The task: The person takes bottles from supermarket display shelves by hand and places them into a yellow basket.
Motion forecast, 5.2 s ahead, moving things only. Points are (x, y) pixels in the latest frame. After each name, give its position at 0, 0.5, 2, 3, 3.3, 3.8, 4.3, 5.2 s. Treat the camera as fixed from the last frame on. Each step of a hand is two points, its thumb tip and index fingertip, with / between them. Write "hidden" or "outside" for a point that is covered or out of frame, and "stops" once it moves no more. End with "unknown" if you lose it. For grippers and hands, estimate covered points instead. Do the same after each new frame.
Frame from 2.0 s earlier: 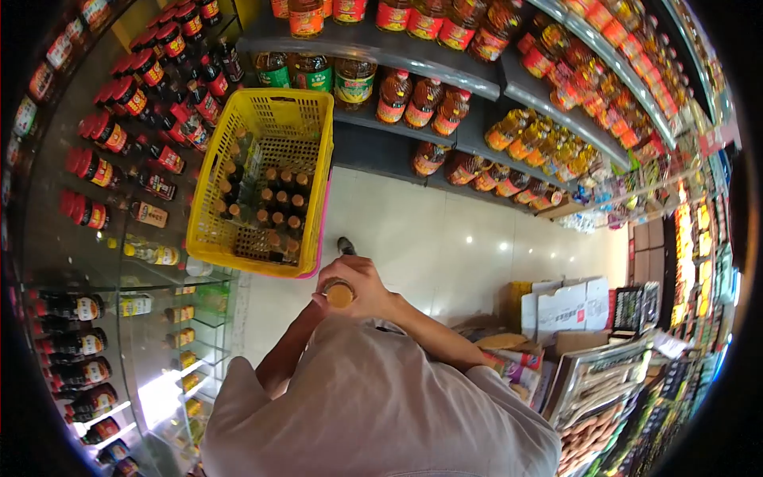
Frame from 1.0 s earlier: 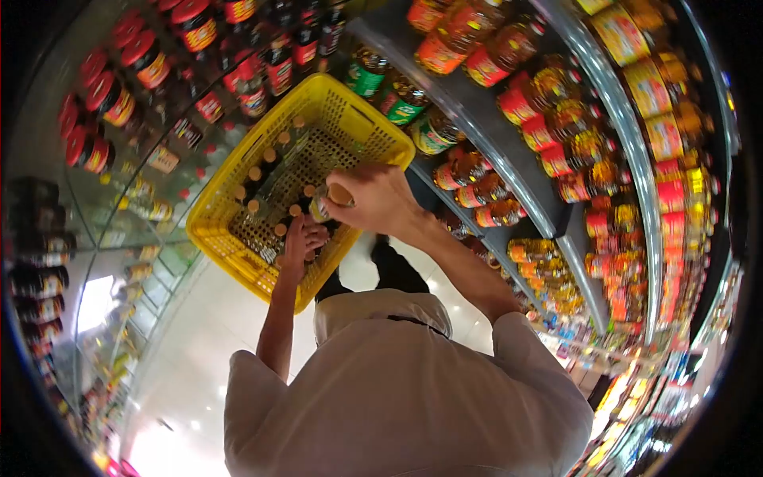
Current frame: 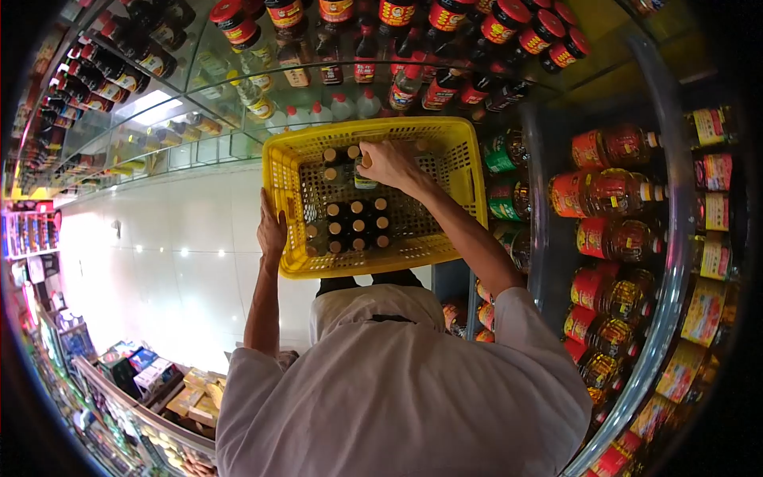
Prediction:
clear bottle with tan cap: (202, 84) (202, 84) (202, 84) (202, 84) (202, 84) (202, 84) (193, 103) (207, 238)
left hand: (283, 210)/(260, 189) (279, 207)/(261, 190) (278, 209)/(259, 191) (230, 333)/(237, 337) (210, 310)/(217, 314) (165, 210)/(170, 208) (178, 123)/(190, 122) (207, 222)/(216, 229)
right hand: (360, 165)/(370, 156) (358, 171)/(359, 160) (362, 210)/(358, 209) (262, 242)/(270, 241) (214, 206)/(224, 207) (173, 86)/(188, 65) (181, 86)/(187, 76) (162, 268)/(171, 262)

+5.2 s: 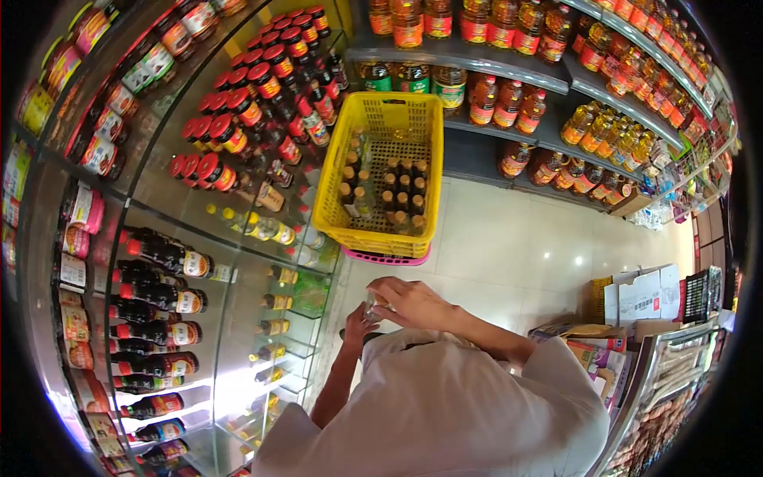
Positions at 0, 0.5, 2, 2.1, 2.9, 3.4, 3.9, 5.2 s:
clear bottle with tan cap: (373, 306) (471, 252) (393, 107) (388, 116) (374, 155) (368, 168) stops
left hand: (358, 305)/(369, 306) (456, 246)/(464, 253) (406, 158)/(403, 160) (410, 158)/(404, 161) (420, 166)/(414, 171) (421, 173)/(417, 177) (421, 174)/(417, 180) (442, 202)/(435, 198)
right hand: (377, 311)/(373, 289) (493, 241)/(500, 216) (390, 97)/(389, 88) (386, 107)/(386, 99) (373, 150)/(370, 142) (366, 163)/(363, 155) (365, 167)/(360, 159) (437, 146)/(429, 146)

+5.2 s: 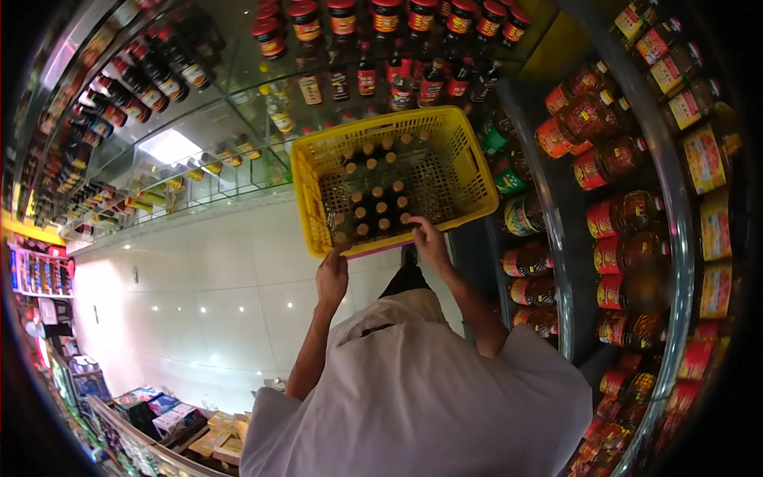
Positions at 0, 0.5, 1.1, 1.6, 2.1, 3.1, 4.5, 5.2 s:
clear bottle with tan cap: hidden (230, 91) (230, 91) (230, 91) (230, 91) hidden (182, 270) (207, 320)
left hand: (342, 257)/(346, 248) (270, 359)/(271, 352) (237, 321)/(237, 313) (189, 254)/(191, 248) (184, 183)/(189, 178) (187, 154)/(194, 152) (206, 282)/(204, 266) (207, 308)/(226, 321)
right hand: (415, 229)/(411, 220) (304, 286)/(315, 286) (246, 257)/(256, 259) (212, 194)/(219, 193) (225, 99)/(233, 85) (218, 88)/(231, 80) (154, 272)/(157, 262) (189, 321)/(198, 310)

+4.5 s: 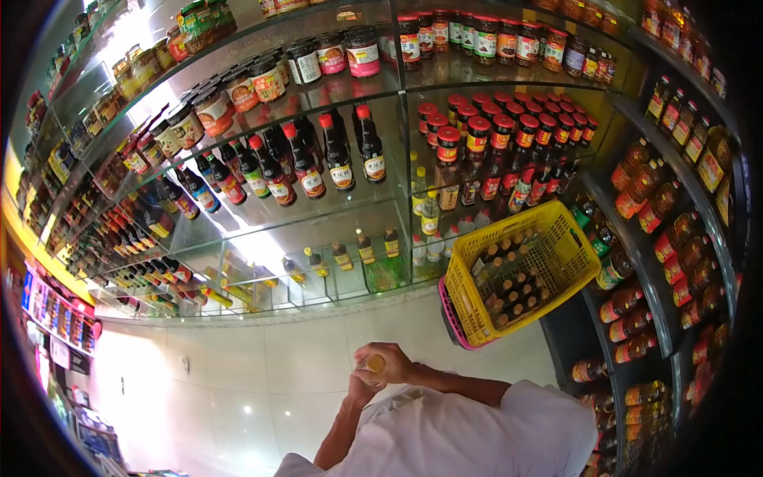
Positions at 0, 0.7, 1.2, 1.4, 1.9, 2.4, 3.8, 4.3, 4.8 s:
clear bottle with tan cap: (374, 366) (396, 416) (515, 399) (557, 386) (620, 337) (607, 259) (531, 250) stops
left hand: (387, 378)/(381, 362) (372, 407)/(395, 417) (497, 385)/(506, 398) (542, 375)/(544, 385) (562, 355)/(563, 361) (523, 297)/(519, 295) (475, 283)/(471, 278) (480, 277)/(475, 270) (543, 260)/(536, 255)
right hand: (357, 370)/(362, 358) (402, 416)/(409, 402) (536, 396)/(550, 387) (584, 382)/(595, 374) (626, 336)/(634, 327) (619, 248)/(625, 238) (531, 249)/(531, 241) stops

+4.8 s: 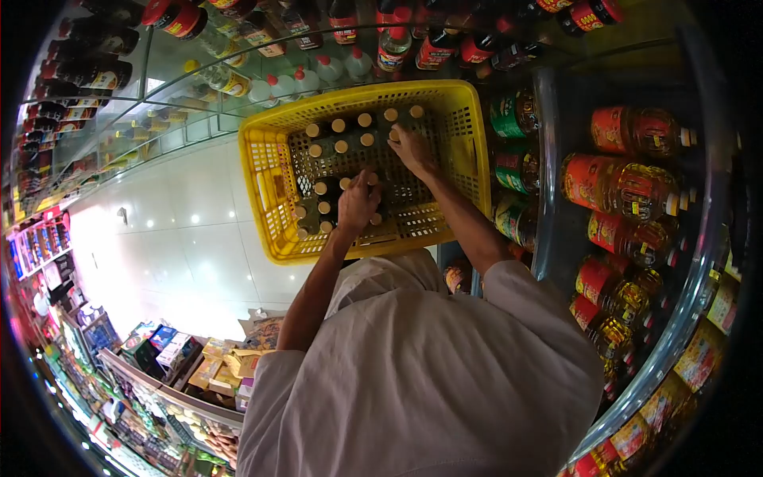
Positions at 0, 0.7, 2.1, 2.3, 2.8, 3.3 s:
clear bottle with tan cap: (393, 138) (410, 210) (158, 283) (142, 266) (134, 189) (147, 116)
left hand: (377, 184)/(370, 169) (405, 215)/(389, 174) (179, 286)/(167, 270) (162, 263)/(143, 244) (146, 190)/(139, 175) (160, 103)/(156, 86)
right hand: (390, 142)/(395, 127) (403, 232)/(411, 212) (143, 298)/(137, 289) (130, 277)/(123, 269) (124, 225)/(120, 208) (133, 137)/(137, 114)

